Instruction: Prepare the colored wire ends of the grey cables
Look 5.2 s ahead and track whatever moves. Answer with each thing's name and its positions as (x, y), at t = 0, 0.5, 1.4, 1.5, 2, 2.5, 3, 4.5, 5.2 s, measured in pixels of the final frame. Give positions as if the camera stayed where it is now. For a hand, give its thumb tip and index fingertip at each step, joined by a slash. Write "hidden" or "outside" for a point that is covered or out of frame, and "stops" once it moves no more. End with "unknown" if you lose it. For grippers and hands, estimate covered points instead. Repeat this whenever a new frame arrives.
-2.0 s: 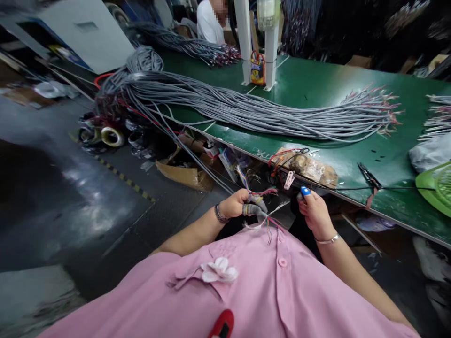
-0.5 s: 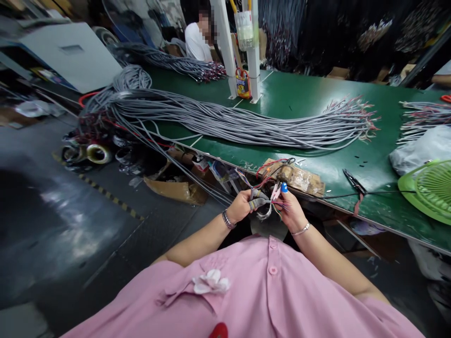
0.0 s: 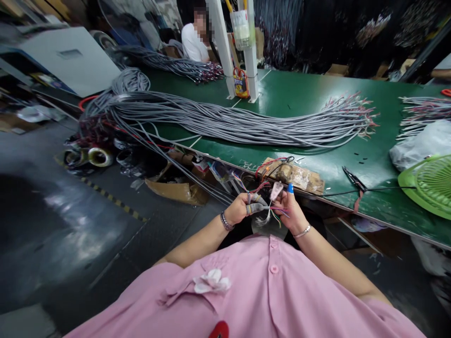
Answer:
grey cables with colored wire ends: (262, 206) (246, 215) (252, 206) (257, 204) (263, 203) (254, 216) (246, 227) (249, 224) (229, 218)
left hand: (263, 208)/(264, 207) (248, 217)/(251, 215) (253, 207)/(254, 205) (258, 204)/(259, 202) (267, 206)/(267, 203) (257, 218)/(259, 217) (248, 230)/(251, 227) (247, 229)/(249, 227) (236, 220)/(240, 220)
right hand: (288, 186)/(276, 195) (280, 198)/(275, 207) (285, 184)/(278, 195) (282, 184)/(277, 195) (279, 184)/(275, 193) (288, 190)/(277, 198) (272, 221)/(269, 228) (269, 213)/(274, 231) (251, 228)/(252, 210)

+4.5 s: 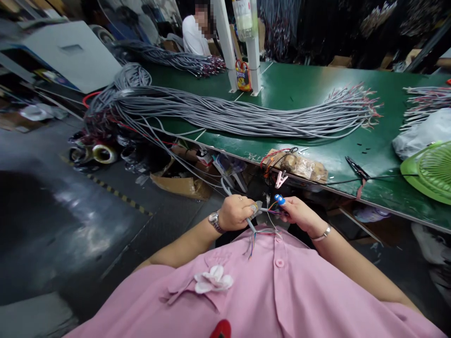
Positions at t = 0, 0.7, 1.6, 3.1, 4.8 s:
grey cables with colored wire ends: (256, 209) (238, 203) (255, 193) (259, 209) (263, 191)
left hand: (255, 214)/(256, 213) (245, 205)/(248, 206) (258, 194)/(259, 188) unknown
right hand: (276, 198)/(281, 216) (261, 210)/(261, 194) (292, 180)/(284, 193) (293, 181)/(284, 189) (286, 170)/(281, 180)

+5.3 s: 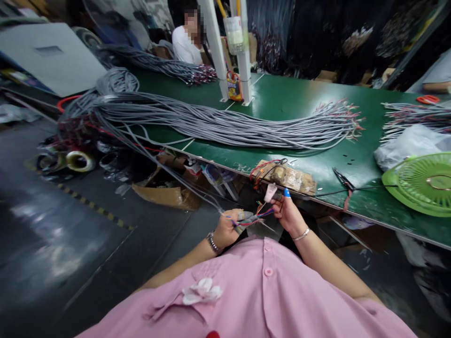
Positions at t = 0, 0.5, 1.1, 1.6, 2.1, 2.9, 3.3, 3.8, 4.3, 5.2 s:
grey cables with colored wire ends: (247, 219) (242, 214) (246, 219) (241, 220) (236, 217) (230, 220) (235, 224) (239, 223) (241, 226) (230, 222)
left hand: (249, 224)/(253, 221) (248, 217)/(250, 221) (256, 222)/(255, 229) (248, 222)/(247, 221) (238, 219)/(239, 218) (230, 222)/(237, 223) (238, 227)/(240, 229) (243, 230)/(246, 227) (245, 225)/(247, 225) (230, 226)/(234, 224)
right hand: (285, 190)/(275, 198) (278, 208)/(274, 211) (260, 224)/(257, 211) (246, 216)/(250, 216) (247, 213)/(250, 215) (241, 217)/(239, 207) (244, 218)/(245, 214) (257, 211)/(262, 211) (248, 239)/(251, 243) (283, 205)/(283, 212)

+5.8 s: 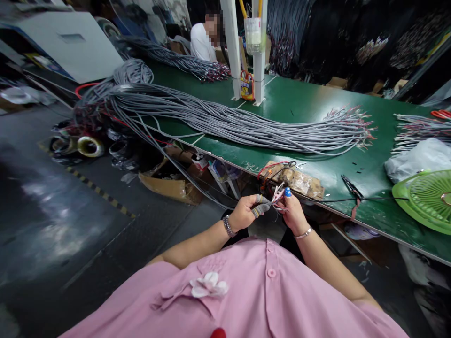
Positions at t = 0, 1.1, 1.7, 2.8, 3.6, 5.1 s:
grey cables with colored wire ends: (264, 205) (264, 205) (263, 211) (244, 229) (261, 206) (242, 212)
left hand: (269, 207)/(270, 206) (270, 207)/(268, 209) (269, 216)/(267, 216) (243, 233)/(246, 237) (266, 211)/(267, 209) (242, 216)/(244, 218)
right hand: (285, 190)/(278, 198) (283, 186)/(281, 196) (287, 187)/(281, 197) (258, 230)/(254, 234) (283, 191)/(281, 198) (260, 225)/(256, 213)

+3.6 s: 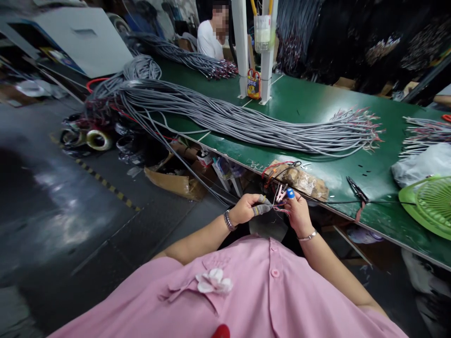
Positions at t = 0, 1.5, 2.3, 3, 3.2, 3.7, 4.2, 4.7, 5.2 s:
grey cables with colored wire ends: (265, 205) (246, 210) (260, 221) (262, 209) (263, 201) (267, 199) (269, 199) (258, 224) (244, 217)
left hand: (271, 210)/(271, 208) (247, 213)/(247, 215) (265, 230)/(267, 228) (264, 214)/(267, 207) (266, 205)/(270, 200) (270, 203)/(273, 199) (274, 205)/(275, 202) (263, 230)/(266, 226) (248, 222)/(251, 216)
right hand: (288, 190)/(285, 198) (263, 222)/(260, 211) (274, 221)/(276, 226) (291, 198)/(285, 210) (286, 190)/(279, 199) (288, 184)/(283, 195) (287, 185)/(283, 196) (294, 190)/(281, 198) (276, 214)/(274, 218)

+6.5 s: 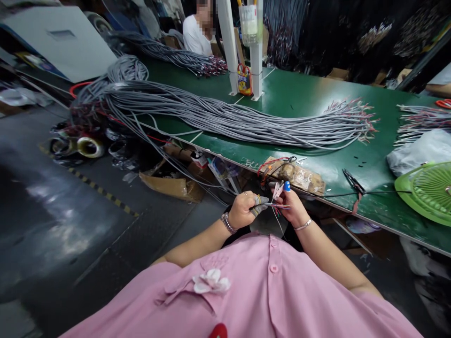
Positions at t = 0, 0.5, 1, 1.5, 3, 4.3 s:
grey cables with colored wire ends: (264, 205) (265, 207) (255, 224) (233, 208) (250, 225) (261, 226)
black alligator clip: (354, 182) (354, 182) (354, 182) (354, 182) (358, 180) (289, 211)
left hand: (266, 208)/(268, 201) (268, 211)/(269, 206) (257, 229)/(258, 224) (237, 208)/(242, 210) (255, 227)/(256, 227) (267, 230)/(268, 232)
right hand: (284, 183)/(275, 190) (283, 182)/(279, 190) (292, 190)/(283, 198) (282, 197)/(279, 202) (353, 183)/(356, 184) (290, 208)/(296, 221)

